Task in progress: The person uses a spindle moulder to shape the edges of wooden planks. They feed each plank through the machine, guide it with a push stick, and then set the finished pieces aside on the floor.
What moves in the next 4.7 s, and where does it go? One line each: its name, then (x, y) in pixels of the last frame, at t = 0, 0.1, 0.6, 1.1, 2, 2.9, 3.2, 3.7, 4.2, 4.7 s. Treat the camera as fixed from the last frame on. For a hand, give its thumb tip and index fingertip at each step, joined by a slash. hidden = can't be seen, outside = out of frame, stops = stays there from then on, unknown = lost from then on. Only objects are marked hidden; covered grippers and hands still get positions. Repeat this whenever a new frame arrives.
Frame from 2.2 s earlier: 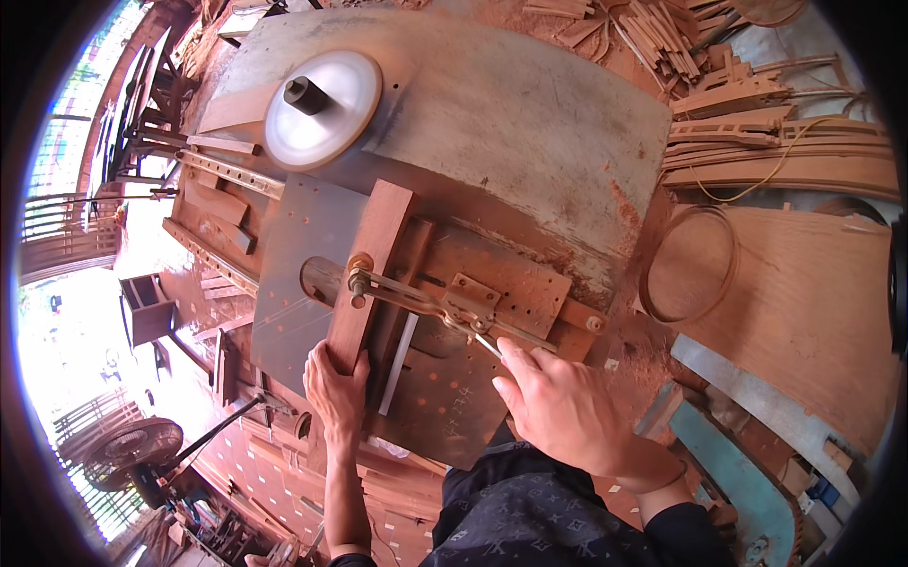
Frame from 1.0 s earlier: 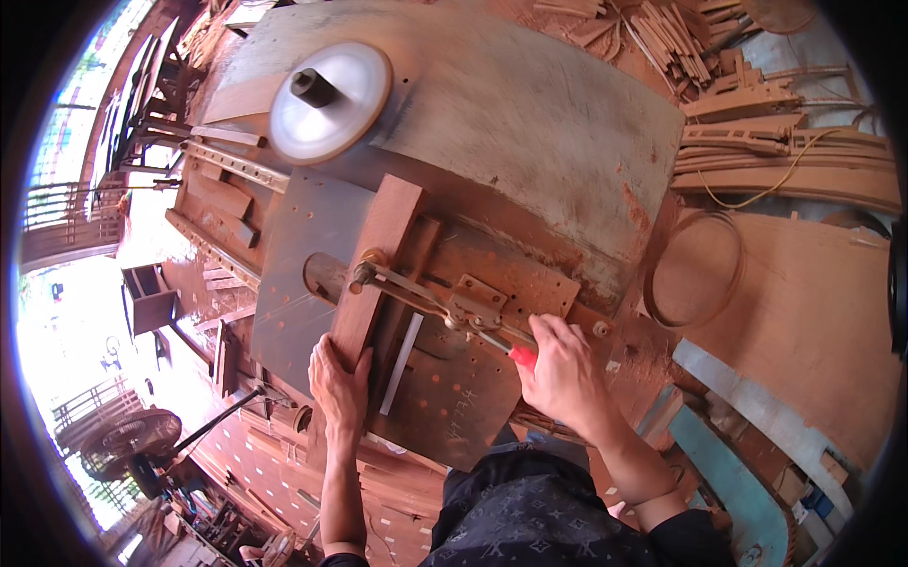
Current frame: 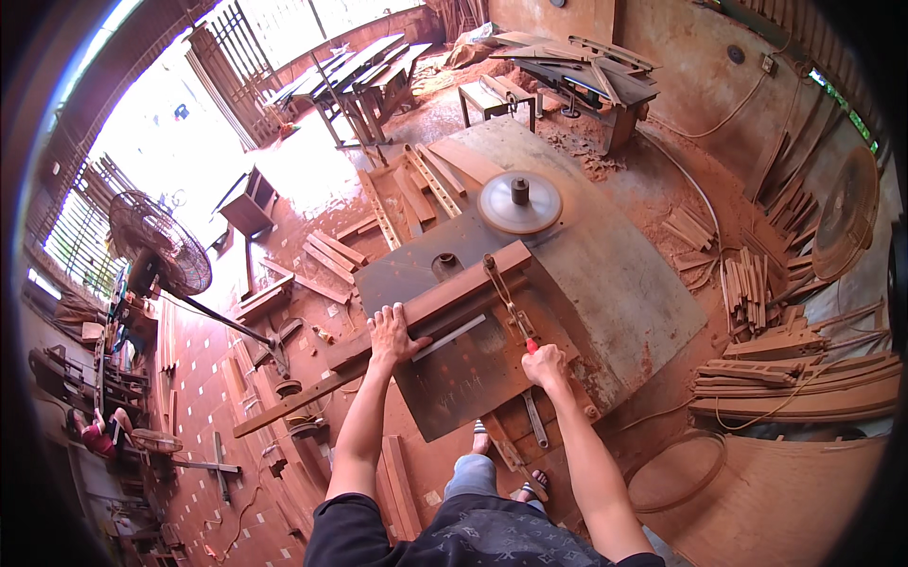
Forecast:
short wooden plank: (426, 309) (424, 306) (423, 297) (421, 293) (421, 292) (426, 279) (426, 275) (413, 284) (426, 273) (423, 263)
red-handled toggle clamp: (516, 315) (513, 310) (509, 302) (503, 301) (501, 299) (486, 293) (483, 292) (472, 295) (492, 287) (476, 283)
metal sliding table with fence: (451, 329) (450, 325) (448, 316) (445, 313) (443, 312) (439, 307) (437, 304) (425, 312) (441, 301) (431, 299)
left hand: (428, 341)/(397, 304) (427, 336)/(396, 300) (422, 329)/(392, 294) (421, 328)/(390, 291) (418, 326)/(389, 288) (407, 321)/(383, 286) (407, 320)/(383, 284) (396, 327)/(371, 292) (411, 314)/(388, 277) (389, 313)/(369, 279)
right hand: (532, 354)/(537, 361) (529, 348)/(535, 355) (520, 339)/(527, 347) (517, 339)/(522, 347) (512, 332)/(521, 344) (497, 326)/(508, 338) (496, 322)/(513, 331) (487, 322)/(502, 338) (506, 314)/(520, 326) (487, 314)/(498, 324)

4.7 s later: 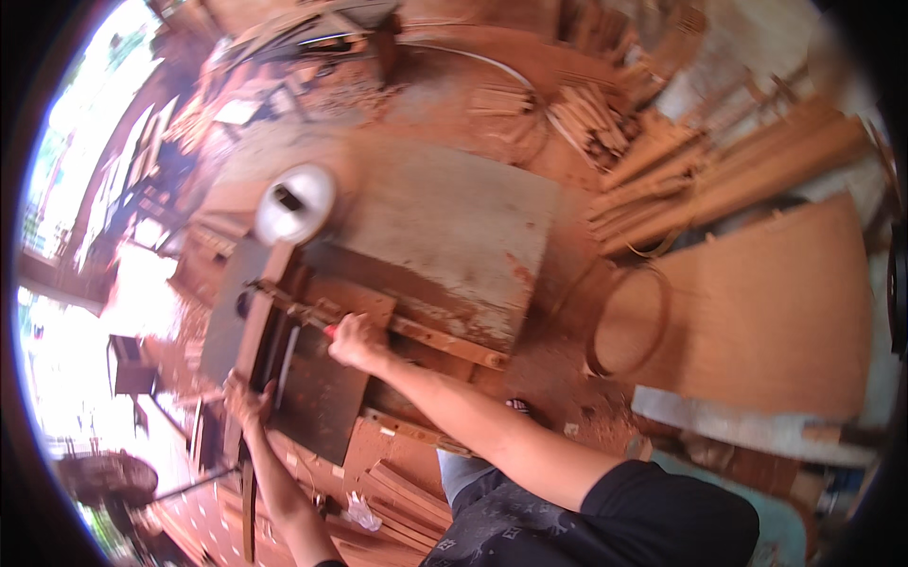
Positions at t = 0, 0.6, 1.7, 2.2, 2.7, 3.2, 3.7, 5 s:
short wooden plank: (260, 319) (255, 337) (254, 323) (247, 330) (242, 322) (282, 355) (310, 375) (242, 397)
red-handled toggle clamp: (301, 310) (302, 307) (305, 296) (299, 297) (296, 288) (345, 324) (384, 339) (381, 339)
metal sliding table with fence: (289, 344) (290, 349) (285, 337) (282, 340) (279, 330) (319, 361) (346, 378) (346, 376)
left hand: (268, 384)/(231, 370) (268, 381)/(230, 365) (272, 367)/(231, 352) (266, 369)/(228, 353) (260, 359)/(225, 345) (303, 390)/(263, 382) (321, 389)/(298, 378) (216, 426)/(225, 416)
right hand: (330, 331)/(349, 330) (340, 322)/(357, 324) (334, 311)/(356, 303) (329, 319)/(347, 321) (327, 319)/(342, 317) (371, 337)/(380, 321) (417, 356)/(417, 349) (414, 360)/(415, 351)

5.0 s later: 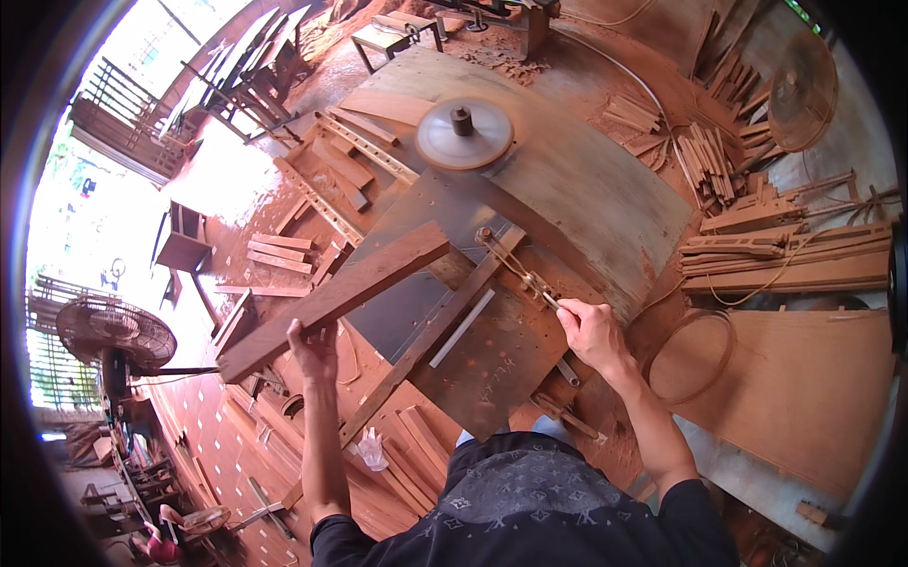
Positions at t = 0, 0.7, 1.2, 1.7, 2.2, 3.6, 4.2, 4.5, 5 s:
short wooden plank: (335, 299) (402, 278) (419, 267) (438, 277) (434, 280) (413, 291) (395, 271) (391, 260) (389, 265)
red-handled toggle clamp: (535, 282) (531, 281) (530, 280) (530, 279) (529, 280) (512, 264) (493, 248) (485, 239) (483, 242)
metal sliding table with fence: (457, 309) (457, 309) (457, 309) (457, 309) (457, 309) (445, 304) (428, 284) (423, 273) (423, 278)
left hand: (294, 321)/(305, 314) (359, 291)/(382, 314) (408, 304)/(383, 288) (426, 323)/(400, 302) (420, 327)/(397, 308) (430, 330)/(380, 297) (411, 309)/(363, 278) (404, 300)/(357, 270) (404, 303)/(356, 271)
right hand: (563, 310)/(562, 304) (561, 312)/(561, 308) (558, 315)/(563, 325) (558, 316)/(558, 312) (557, 329)/(559, 316) (550, 308)/(551, 312) (523, 287)/(529, 290) (513, 278)/(520, 281) (510, 281)/(517, 283)

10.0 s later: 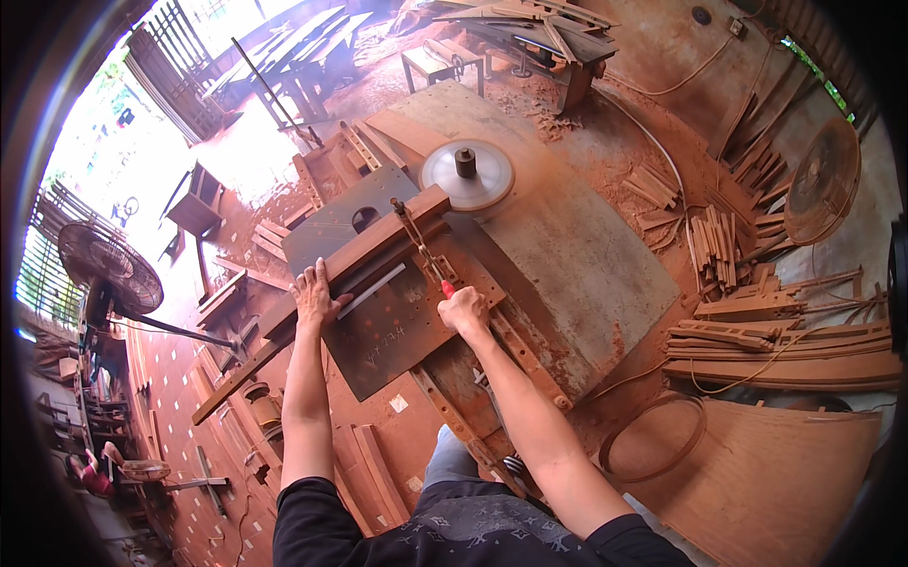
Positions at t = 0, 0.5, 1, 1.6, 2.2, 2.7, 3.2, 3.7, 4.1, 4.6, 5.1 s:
short wooden plank: (349, 255) (348, 252) (354, 254) (379, 303) (331, 355) (366, 454) (317, 505) (243, 539) (282, 564) outside outside
red-handled toggle clamp: (428, 259) (425, 254) (438, 256) (482, 304) (472, 244) (472, 244) hidden hidden hidden hidden hidden
metal sliding table with fence: (373, 279) (371, 274) (376, 276) (388, 317) (396, 340) (396, 340) hidden hidden hidden hidden hidden
right hand: (449, 301)/(455, 307) (443, 293)/(447, 300) (454, 300)/(461, 304) (493, 335)/(500, 334) (401, 322)/(415, 287) (304, 361)/(316, 329) (207, 461)/(212, 446) outside outside outside outside

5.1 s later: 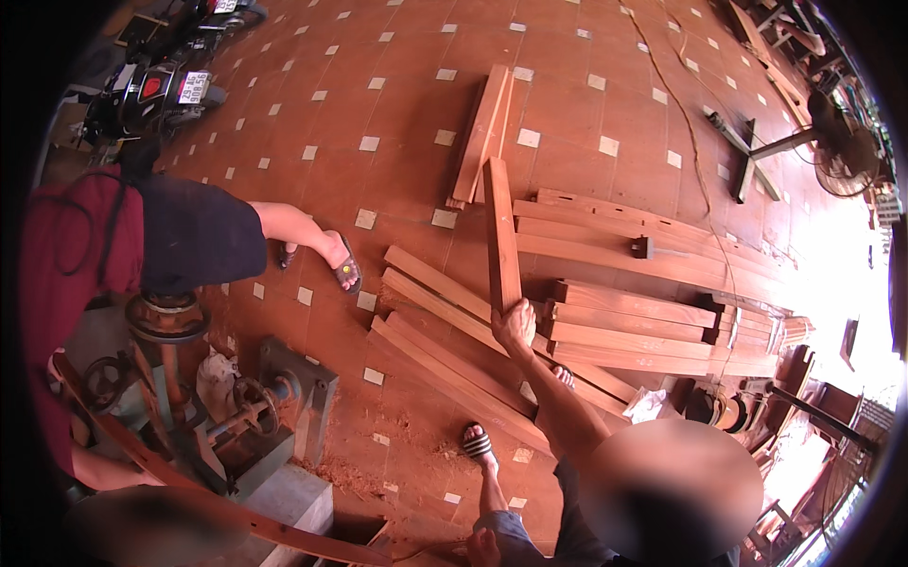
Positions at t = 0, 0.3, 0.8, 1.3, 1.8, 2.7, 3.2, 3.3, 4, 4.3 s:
short wooden plank: (502, 244) (487, 207) (489, 155) (489, 155) (489, 155) (489, 155) (489, 155) (489, 155) (489, 155) hidden
long curved plank with slots: (480, 332) (480, 332) (480, 332) (480, 332) (480, 332) (480, 332) (540, 443) (539, 468) outside outside
left hand: (499, 523)/(492, 522) (504, 520)/(496, 518) (496, 530)/(486, 519) (486, 536)/(483, 526) (519, 524)/(519, 514) (526, 508)/(523, 496) (517, 470)/(513, 467) (502, 444)/(503, 446) (554, 507)/(558, 492) outside
right hand: (494, 314)/(518, 307) (463, 288)/(481, 270) (526, 401)/(538, 386) (560, 507)/(563, 507) (583, 442)/(587, 438) (615, 423)/(624, 409) (613, 516)/(612, 513) (605, 540)/(606, 537) outside outside

